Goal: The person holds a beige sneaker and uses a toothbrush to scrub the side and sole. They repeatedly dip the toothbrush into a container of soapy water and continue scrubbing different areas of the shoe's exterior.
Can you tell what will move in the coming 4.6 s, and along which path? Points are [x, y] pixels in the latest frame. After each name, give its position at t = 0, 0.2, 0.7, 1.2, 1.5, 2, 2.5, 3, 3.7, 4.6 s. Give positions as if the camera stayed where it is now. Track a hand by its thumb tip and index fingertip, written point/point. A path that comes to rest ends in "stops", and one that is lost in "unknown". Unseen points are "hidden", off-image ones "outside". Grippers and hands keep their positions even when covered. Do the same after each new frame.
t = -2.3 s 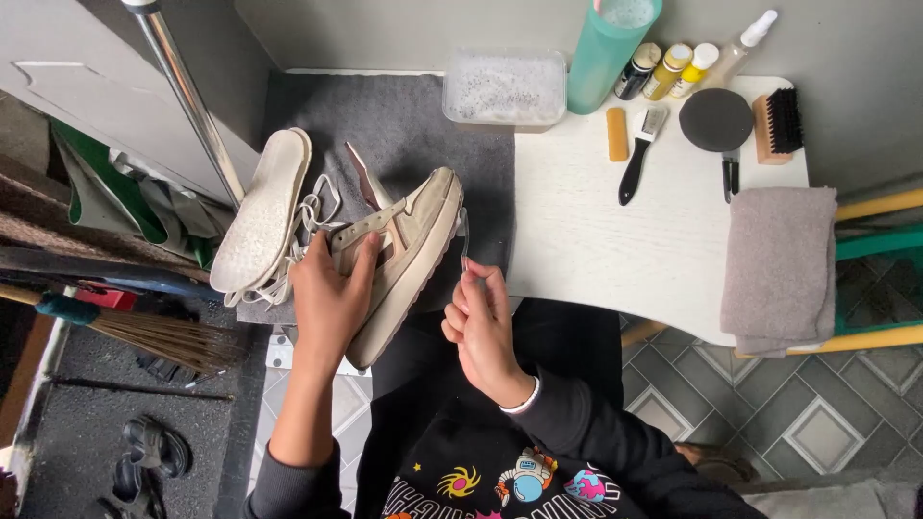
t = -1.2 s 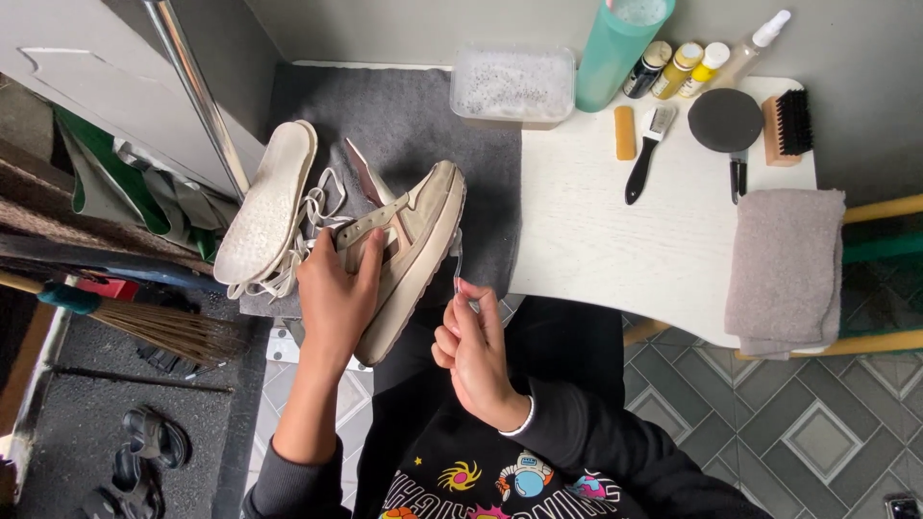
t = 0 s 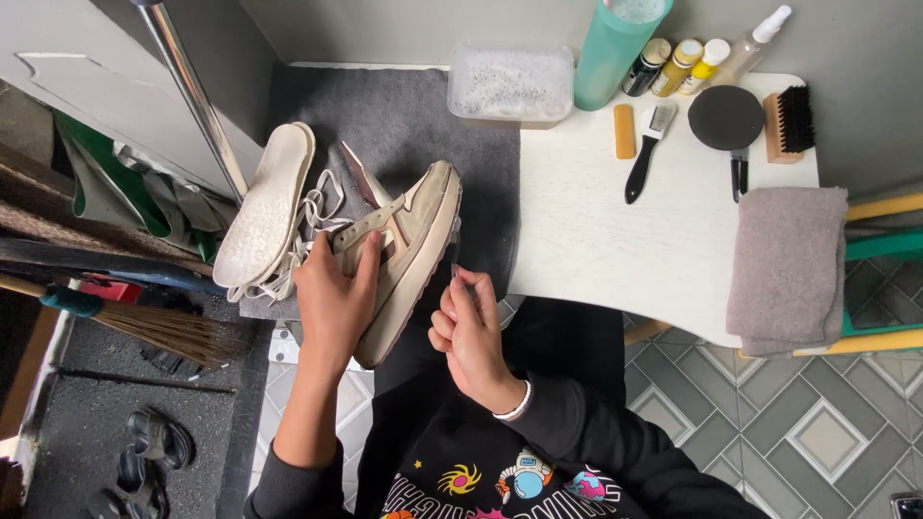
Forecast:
white and grey toothbrush: [456, 258] [461, 253] [461, 251] [449, 267] [467, 255] [478, 211] [540, 134] [529, 131] [527, 123] [522, 97]
right hand: [454, 280]/[453, 283] [461, 282]/[460, 285] [462, 276]/[461, 283] [450, 286]/[447, 290] [470, 287]/[466, 284] [491, 233]/[487, 223] [559, 165]/[554, 154] [542, 166]/[539, 154] [544, 154]/[536, 149] [531, 93]/[523, 100]

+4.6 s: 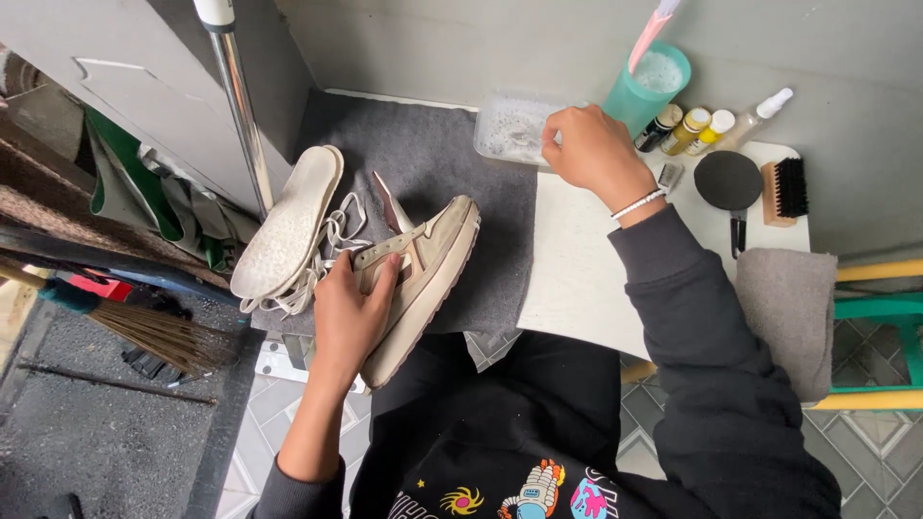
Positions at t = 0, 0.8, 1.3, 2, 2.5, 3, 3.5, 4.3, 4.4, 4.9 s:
beige sneaker: [420, 283] [440, 253] [447, 246] stops
white and grey toothbrush: [545, 144] [526, 194] [522, 223] [521, 211] [514, 227] [510, 243] [511, 242] [515, 225] [509, 236] [507, 237]
left hand: [396, 261]/[369, 282] [423, 235]/[399, 256] [437, 236]/[401, 254] [441, 241]/[404, 256] [441, 239]/[403, 253] stops
right hand: [554, 142]/[545, 146] [561, 210]/[546, 198] [551, 233]/[540, 234] [548, 223]/[540, 227] [540, 237]/[534, 237] [540, 250]/[534, 251] [540, 250]/[534, 255] [542, 236]/[538, 236] [538, 245]/[534, 249] [533, 243]/[531, 248]

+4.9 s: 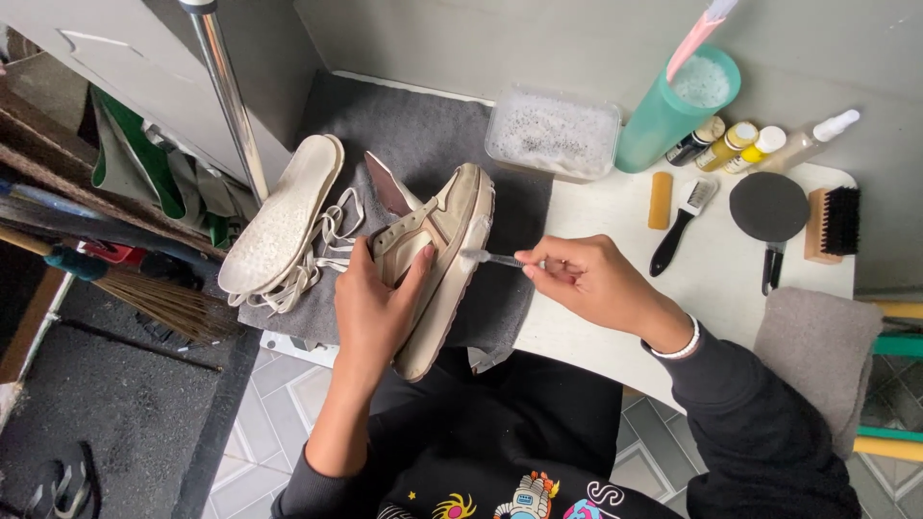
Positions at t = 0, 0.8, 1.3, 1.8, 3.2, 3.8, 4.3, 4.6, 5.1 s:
white and grey toothbrush: [505, 259] [504, 267] [492, 293] [480, 320] [505, 269] [502, 287] [508, 271] [502, 283] [500, 283]
right hand: [533, 270]/[530, 275] [528, 278]/[529, 288] [513, 299]/[520, 312] [503, 324]/[512, 337] [529, 283]/[529, 290] [520, 299]/[525, 310] [529, 283]/[539, 294] [523, 295]/[532, 305] [519, 294]/[527, 304]

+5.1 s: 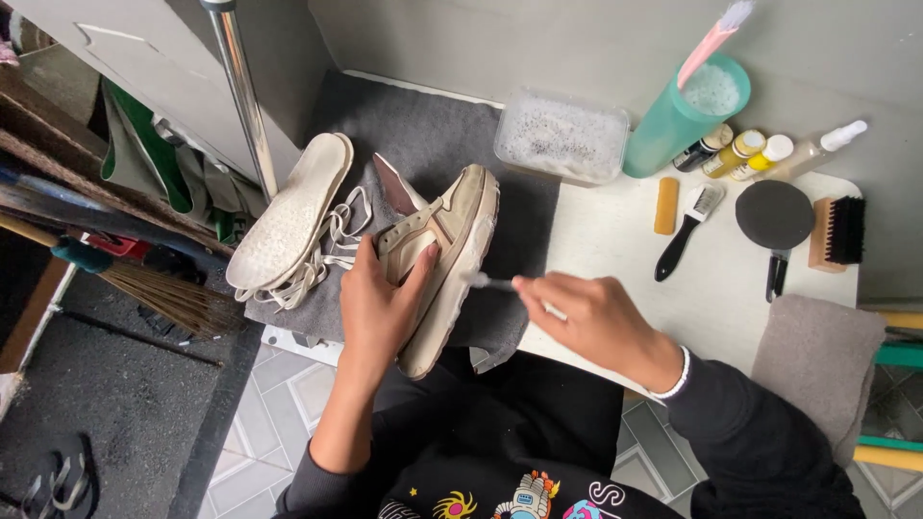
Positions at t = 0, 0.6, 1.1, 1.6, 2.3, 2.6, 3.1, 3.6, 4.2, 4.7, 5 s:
white and grey toothbrush: [506, 284] [512, 267] [605, 176] [616, 155] [512, 264] [500, 283] [508, 269] [498, 294] [503, 281] [481, 319] [478, 321]
right hand: [525, 296]/[533, 306] [535, 280]/[540, 291] [619, 194]/[616, 191] [632, 176]/[624, 170] [532, 280]/[530, 283] [516, 294]/[522, 304] [528, 282]/[532, 292] [514, 304]/[522, 316] [521, 291]/[514, 291] [505, 323]/[493, 323] [508, 316]/[504, 319]

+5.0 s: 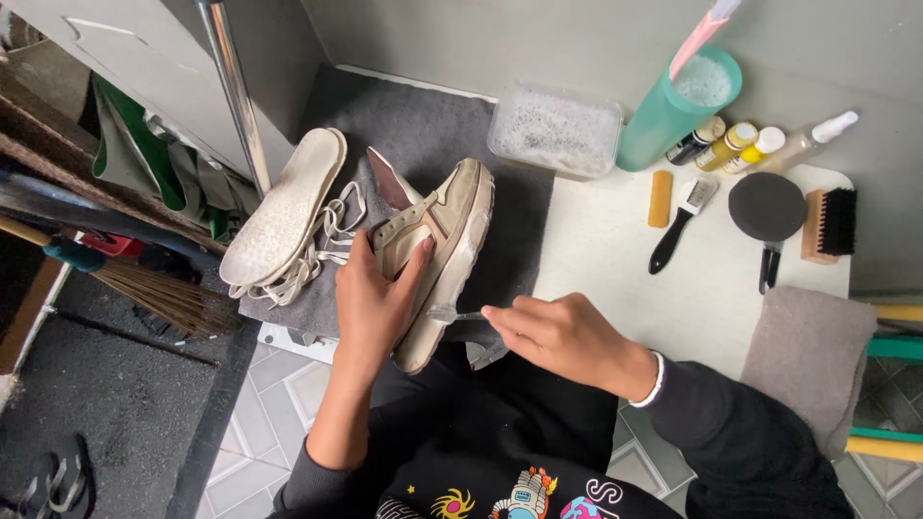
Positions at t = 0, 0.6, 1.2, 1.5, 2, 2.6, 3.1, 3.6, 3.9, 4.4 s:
white and grey toothbrush: [473, 316] [500, 281] [503, 260] [501, 258] [473, 318] [477, 309] [467, 329] [492, 293] [485, 302] [502, 284]
left hand: [429, 248]/[388, 257] [428, 248]/[389, 258] [428, 248]/[389, 262] [429, 247]/[387, 257] [425, 244]/[387, 256] [425, 246]/[389, 256] [416, 246]/[389, 256] [417, 252]/[388, 262] [414, 252]/[388, 266] [408, 266]/[376, 300]
right hand: [503, 310]/[500, 313] [514, 287]/[518, 299] [520, 268]/[519, 274] [519, 270]/[525, 280] [493, 322]/[503, 336] [499, 313]/[512, 328] [485, 337]/[488, 347] [509, 309]/[511, 317] [498, 311]/[502, 325] [521, 295]/[520, 306]

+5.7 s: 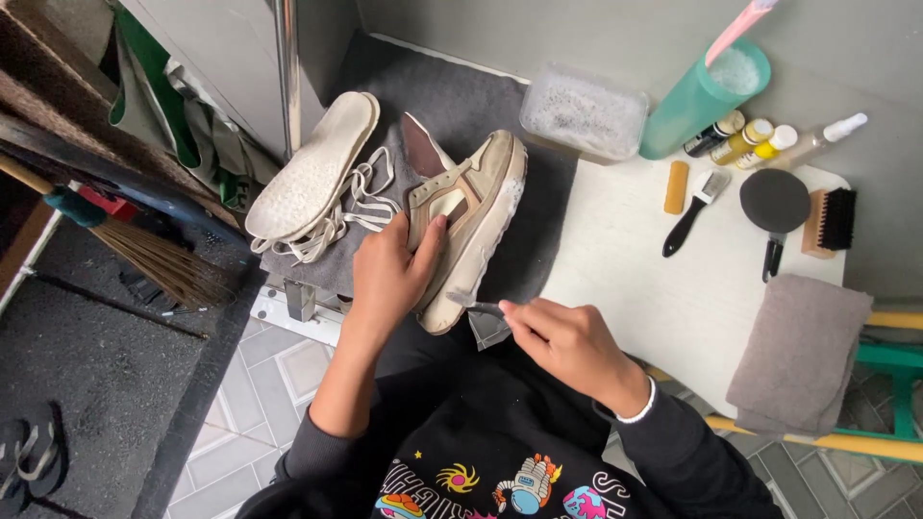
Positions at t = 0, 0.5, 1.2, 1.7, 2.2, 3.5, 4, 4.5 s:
beige sneaker: [464, 225] [465, 224] [469, 211] [467, 204] [468, 209] stops
white and grey toothbrush: [490, 307] [513, 267] [509, 298] [510, 306] [503, 300] [481, 306] [494, 293] [500, 286]
right hand: [509, 313]/[513, 325] [519, 301]/[512, 285] [508, 334]/[501, 322] [509, 340]/[502, 334] [503, 335]/[497, 328] [504, 324]/[502, 334] [510, 308]/[511, 320] [515, 299]/[516, 311]

